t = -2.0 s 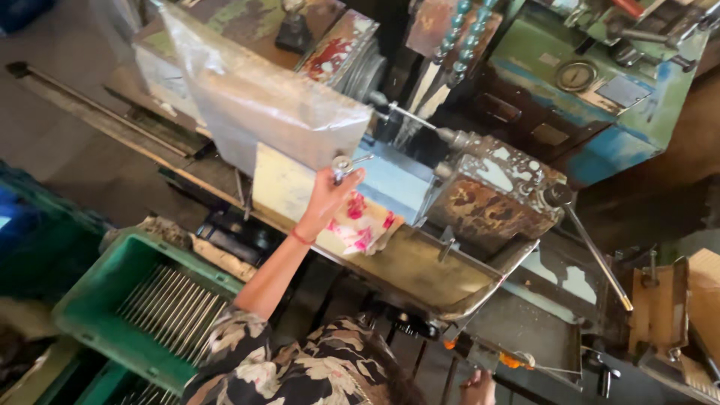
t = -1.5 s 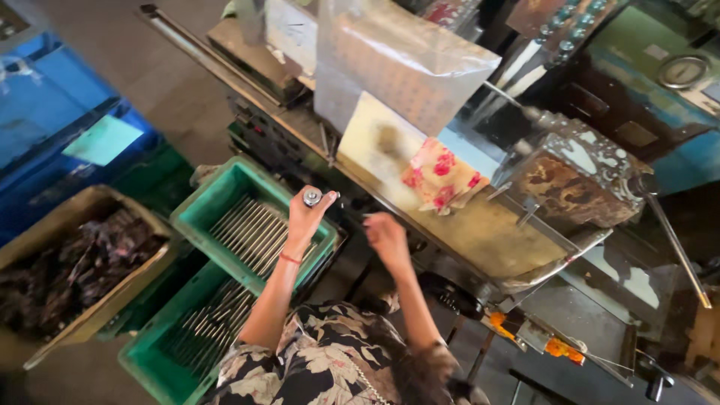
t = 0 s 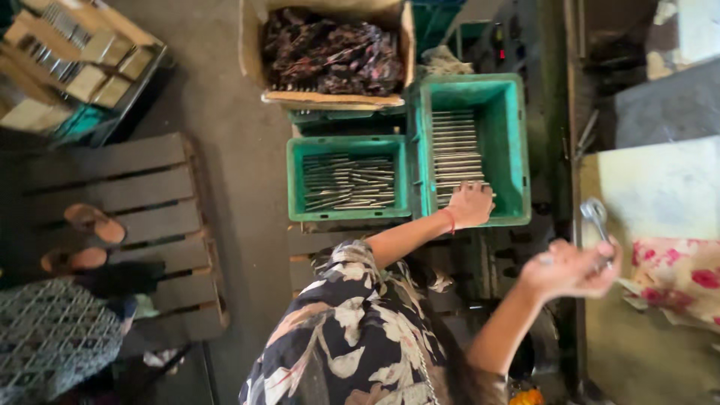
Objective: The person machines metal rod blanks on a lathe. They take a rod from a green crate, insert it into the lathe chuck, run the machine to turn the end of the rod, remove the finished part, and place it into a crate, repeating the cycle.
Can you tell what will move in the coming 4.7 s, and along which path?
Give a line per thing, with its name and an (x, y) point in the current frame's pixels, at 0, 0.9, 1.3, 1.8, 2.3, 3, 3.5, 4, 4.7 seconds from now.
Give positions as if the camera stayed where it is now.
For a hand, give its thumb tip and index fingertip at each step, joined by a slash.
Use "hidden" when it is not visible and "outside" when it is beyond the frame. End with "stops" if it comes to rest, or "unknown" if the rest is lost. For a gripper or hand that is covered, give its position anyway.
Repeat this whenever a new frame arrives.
steel lathe dog (ring clamp with screw): (596, 220) (537, 293) (515, 276) (519, 271) (532, 248) (527, 264) (543, 265) (551, 285) (557, 321)
steel rod: (464, 190) (460, 206) (460, 206) (460, 206) hidden hidden hidden hidden hidden
steel rod: hidden hidden (344, 194) (395, 194) (505, 243) (509, 263) (528, 262) (499, 290) (544, 316)
left hand: (498, 207)/(491, 190) (344, 185)/(340, 183) (350, 189)/(353, 189) (374, 197)/(378, 188) (511, 253)/(530, 231) (530, 283)/(536, 261) (559, 290)/(553, 276) (568, 294)/(553, 288) (578, 349)/(570, 333)
right hand: (606, 244)/(605, 240) (547, 309)/(544, 308) (526, 295)/(524, 293) (529, 288)/(530, 285) (548, 276)/(547, 265) (540, 298)/(532, 285) (552, 294)/(539, 292) (554, 312)/(569, 316) (554, 349)/(565, 346)

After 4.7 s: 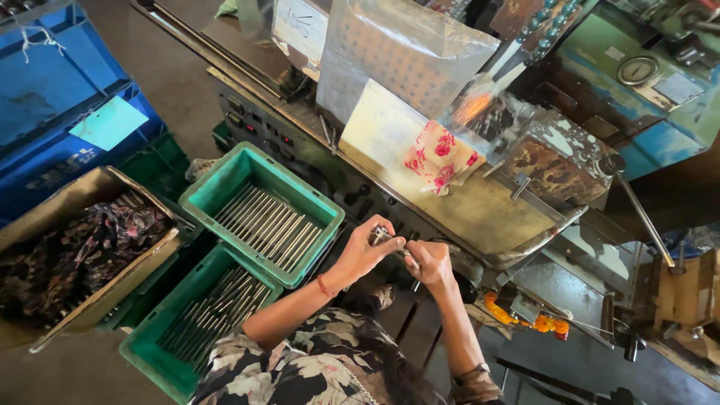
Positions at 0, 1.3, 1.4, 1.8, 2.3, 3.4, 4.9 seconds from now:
steel lathe dog (ring clamp with screw): (385, 237) (393, 240) (394, 234) (460, 158) (519, 89) (507, 62) (499, 55)
steel rod: (371, 243) (368, 263) (369, 258) (435, 187) (497, 121) (507, 97) (509, 70)
long metal tailstock lever: (645, 218) (645, 218) (645, 218) (645, 218) (652, 189) (649, 197) (652, 199)
left hand: (402, 240)/(391, 236) (405, 237)/(397, 240) (401, 233)/(395, 236) (351, 199)/(340, 191) (526, 97)/(521, 101) (522, 60)/(517, 63) (515, 54)/(496, 51)
right hand: (404, 253)/(409, 245) (402, 265)/(400, 279) (399, 264)/(404, 271) (447, 238)/(461, 249) (672, 188)/(668, 204) (696, 200)/(684, 219) (697, 208)/(684, 224)

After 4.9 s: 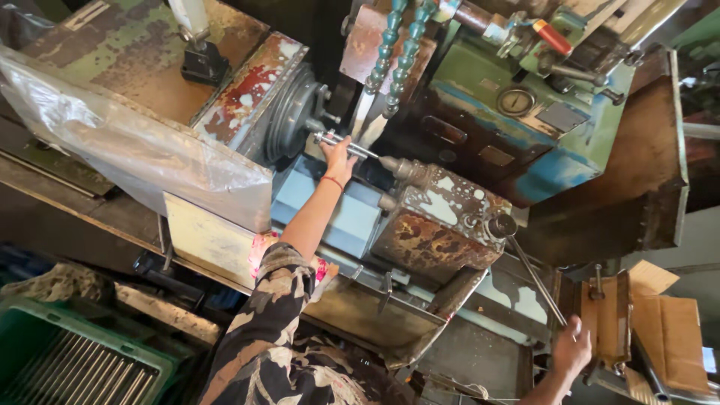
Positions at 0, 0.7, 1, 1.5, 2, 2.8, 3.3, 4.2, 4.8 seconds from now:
steel lathe dog (ring clamp with screw): (327, 136) (292, 163) hidden hidden hidden hidden hidden hidden hidden
steel lathe dog (ring clamp with screw): (323, 141) (266, 224) (121, 342) outside outside outside outside outside outside
steel rod: (342, 149) (255, 242) (100, 365) outside outside outside outside outside hidden
steel rod: (352, 145) (342, 156) (342, 156) hidden hidden hidden hidden hidden hidden
left hand: (348, 132)/(327, 127) (284, 235)/(273, 254) (141, 337)/(118, 345) outside outside outside outside outside outside
right hand: (578, 313)/(569, 325) (458, 402)/(445, 404) (351, 374)/(353, 368) outside outside outside outside outside outside

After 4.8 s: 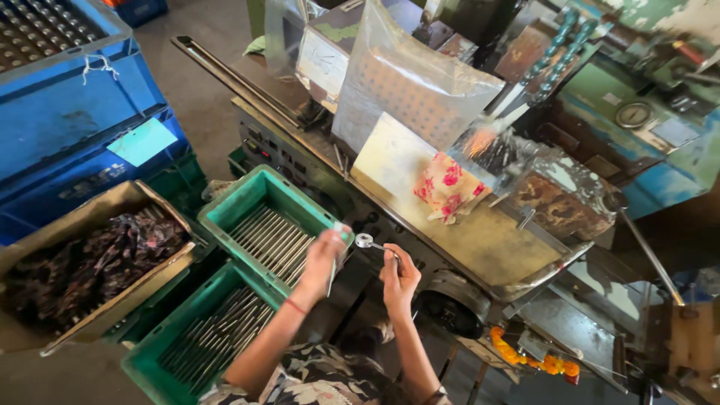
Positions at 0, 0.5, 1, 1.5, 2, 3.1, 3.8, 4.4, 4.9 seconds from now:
steel lathe dog (ring clamp with screw): (368, 242) (381, 245) (388, 264) (385, 260) (397, 274) (398, 268) (406, 177) hidden hidden
steel rod: (334, 259) (363, 274) (375, 266) (365, 278) (383, 281) (377, 291) (395, 204) (530, 142) (520, 133)
long metal tailstock lever: (651, 256) (651, 256) (651, 256) (651, 256) (651, 256) (651, 256) (651, 256) (656, 237) (657, 233)
left hand: (338, 237)/(345, 225) (378, 253)/(384, 239) (392, 275)/(388, 261) (399, 265)/(391, 263) (412, 280)/(405, 275) (404, 263)/(400, 269) (412, 178)/(409, 180) (538, 114)/(529, 117) (526, 106)/(517, 108)
right hand: (388, 254)/(386, 248) (404, 259)/(402, 253) (408, 264)/(402, 279) (400, 276)/(407, 270) (413, 295)/(414, 286) (402, 293)/(404, 312) (543, 245)/(538, 250) (692, 245)/(697, 262) (698, 246)/(687, 265)

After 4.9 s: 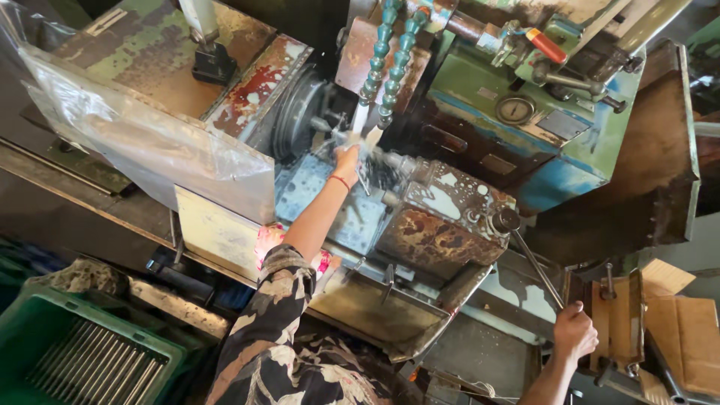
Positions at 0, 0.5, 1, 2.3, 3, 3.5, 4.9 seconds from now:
steel lathe dog (ring clamp with screw): hidden hidden (336, 139) (330, 138) (331, 138) (320, 161) outside
steel lathe dog (ring clamp with screw): hidden hidden hidden (335, 132) (336, 134) (336, 148) hidden
steel rod: hidden hidden (354, 150) (345, 146) (347, 145) (321, 171) outside
steel rod: (361, 175) (361, 175) (363, 168) (356, 143) (358, 144) (351, 160) hidden
long metal tailstock lever: (540, 272) (539, 270) (536, 273) (543, 270) (544, 284) (536, 290) (536, 290)
left hand: (362, 137)/(355, 138) (361, 141)/(354, 134) (362, 142)/(352, 130) (359, 133)/(338, 123) (354, 128)/(341, 126) (339, 170)/(330, 179) outside
right hand: (581, 295)/(573, 314) (584, 291)/(571, 314) (578, 300)/(567, 319) (587, 295)/(573, 313) (544, 329)/(569, 323) (448, 403)/(443, 395) outside

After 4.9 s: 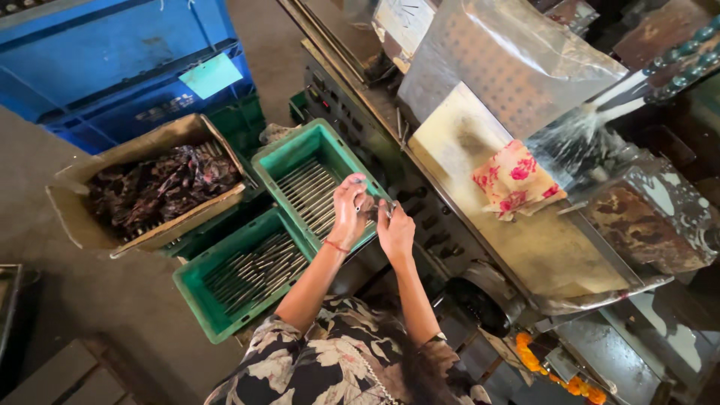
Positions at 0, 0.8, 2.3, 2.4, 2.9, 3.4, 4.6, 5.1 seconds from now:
steel lathe dog (ring clamp with screw): (362, 202) (349, 208) (387, 187) (383, 197) (350, 211) (338, 193) (412, 239) (389, 238)
steel rod: (367, 200) (374, 212) (378, 202) (375, 197) (347, 212) (345, 209) (354, 228) (354, 228)
steel rod: hidden hidden hidden hidden hidden hidden (253, 282) (273, 229)
small flat metal snap gauge: (388, 209) (396, 217) (439, 213) hidden hidden hidden hidden hidden
left hand: (363, 185)/(363, 179) (350, 183)/(350, 180) (387, 189)/(386, 196) (391, 190)/(384, 203) (366, 201)/(343, 208) (352, 182)/(352, 200) (265, 278)/(257, 283) (278, 240)/(272, 240)
right hand: (381, 202)/(386, 209) (399, 213)/(399, 221) (442, 220)/(434, 218) (417, 204)/(406, 214) (380, 199)/(375, 207) (363, 193)/(360, 189) (425, 246)/(427, 245) (405, 246)/(407, 241)

